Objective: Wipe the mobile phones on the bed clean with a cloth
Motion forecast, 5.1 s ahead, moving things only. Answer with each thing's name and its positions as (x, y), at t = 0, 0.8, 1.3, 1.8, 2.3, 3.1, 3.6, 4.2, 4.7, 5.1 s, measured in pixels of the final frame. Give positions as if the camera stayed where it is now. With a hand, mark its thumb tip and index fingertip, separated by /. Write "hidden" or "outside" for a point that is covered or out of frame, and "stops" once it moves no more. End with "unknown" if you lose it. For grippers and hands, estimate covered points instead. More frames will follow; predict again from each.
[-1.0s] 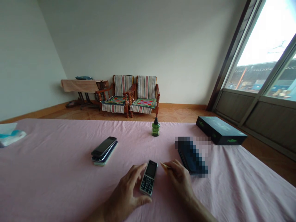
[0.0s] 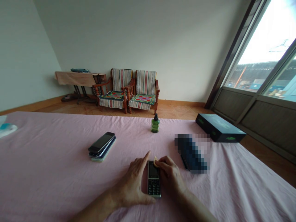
small yellow cloth: (156, 163) (153, 165) (151, 176) (148, 170) (150, 165) (149, 169) (148, 172) (149, 174) (153, 177) (155, 178)
left hand: (152, 203)/(149, 151) (153, 203)/(149, 151) (153, 200)/(149, 151) (153, 203)/(147, 150) (154, 205)/(146, 148) (155, 205)/(144, 148) (154, 203)/(144, 147) (155, 202)/(147, 148) stops
right hand: (162, 167)/(152, 165) (157, 167)/(152, 172) (156, 180)/(148, 184) (153, 174)/(145, 179) (154, 167)/(146, 169) (152, 164)/(141, 161) (155, 178)/(144, 179) (157, 181)/(145, 180) (159, 183)/(148, 182) (161, 183)/(150, 185)

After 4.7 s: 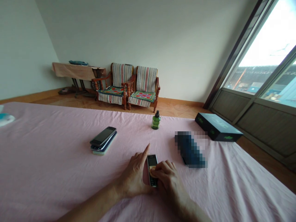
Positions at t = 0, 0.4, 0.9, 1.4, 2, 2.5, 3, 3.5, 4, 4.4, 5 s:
small yellow cloth: (153, 171) (155, 172) (155, 173) (152, 174) (158, 171) (160, 174) (154, 179) (155, 178) (159, 177) (154, 173) (153, 177)
left hand: (155, 193)/(149, 144) (155, 195)/(149, 144) (155, 196)/(149, 144) (153, 195)/(150, 145) (152, 195)/(148, 145) (154, 197)/(152, 153) (155, 194)/(154, 156) stops
right hand: (159, 177)/(148, 175) (161, 177)/(151, 178) (162, 177)/(152, 176) (159, 177)/(150, 179) (167, 176)/(157, 173) (167, 178)/(158, 180) (161, 181)/(152, 184) (161, 180)/(153, 184) (163, 176)/(157, 182) (162, 176)/(151, 178) (158, 178)/(149, 181)

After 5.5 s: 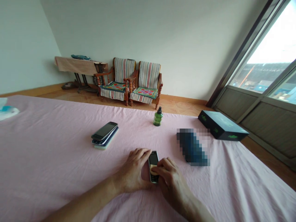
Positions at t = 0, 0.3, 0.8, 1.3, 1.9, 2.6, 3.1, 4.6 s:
small yellow cloth: (154, 170) (155, 176) (158, 170) (160, 172) (162, 174) (149, 178) (159, 176) (153, 174)
left hand: (156, 190)/(155, 153) (155, 190)/(155, 152) (154, 192)/(154, 152) (151, 183)/(154, 153) (153, 192)/(153, 152) (152, 183)/(155, 153) (153, 187)/(155, 152) (154, 184)/(155, 152)
right hand: (162, 175)/(151, 176) (162, 177)/(154, 182) (164, 174)/(156, 178) (152, 177)/(146, 184) (168, 174)/(160, 177) (156, 180)/(147, 183) (164, 174)/(159, 183) (160, 177)/(153, 181)

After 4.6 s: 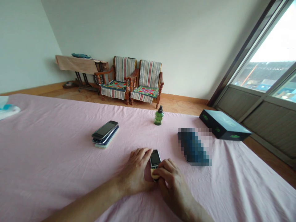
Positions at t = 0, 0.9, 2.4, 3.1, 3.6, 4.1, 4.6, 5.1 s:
small yellow cloth: (154, 174) (169, 168) (161, 175) (160, 175) (167, 176) (163, 176) (152, 178) (157, 177)
right hand: (161, 176)/(154, 181) (173, 168)/(166, 173) (166, 175)/(158, 180) (164, 174)/(158, 181) (169, 172)/(164, 180) (166, 174)/(160, 182) (157, 177)/(151, 183) (163, 176)/(154, 180)

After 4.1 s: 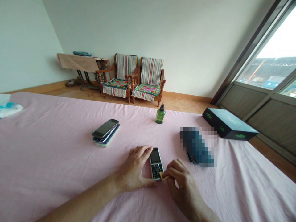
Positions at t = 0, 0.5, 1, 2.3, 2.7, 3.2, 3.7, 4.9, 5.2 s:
small yellow cloth: (164, 176) (153, 178) (158, 177) (168, 177) (164, 174) (157, 165) (152, 171) (158, 166) (156, 178)
left hand: (158, 187)/(156, 149) (154, 181)/(156, 150) (155, 185)/(156, 150) (157, 186)/(157, 149) (155, 186)/(157, 149) stops
right hand: (168, 174)/(162, 183) (158, 177)/(152, 183) (165, 177)/(155, 180) (171, 172)/(166, 181) (168, 172)/(161, 177) (163, 168)/(152, 167) (158, 173)/(150, 177) (163, 169)/(154, 166) (159, 180)/(151, 178)

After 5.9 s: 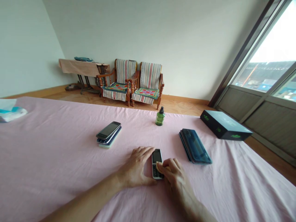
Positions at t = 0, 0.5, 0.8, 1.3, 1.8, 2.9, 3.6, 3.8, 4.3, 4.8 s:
small yellow cloth: (159, 166) (160, 178) (166, 169) (157, 171) (154, 165) (164, 171) stops
blue smartphone: (196, 146) (196, 146) (196, 146) (196, 146) (196, 146) (196, 146) (196, 144) (198, 142) (201, 140) hidden
left hand: (156, 185)/(157, 149) (158, 185)/(157, 150) (157, 186)/(158, 149) (157, 183)/(157, 150) (150, 175)/(156, 150) (156, 184)/(157, 150) stops
right hand: (163, 172)/(156, 174) (165, 176)/(159, 184) (172, 172)/(163, 170) (163, 175)/(156, 177) (156, 175)/(151, 167) (190, 151)/(205, 143) (194, 150)/(212, 142) (196, 148)/(214, 142) (206, 145)/(216, 147) unknown

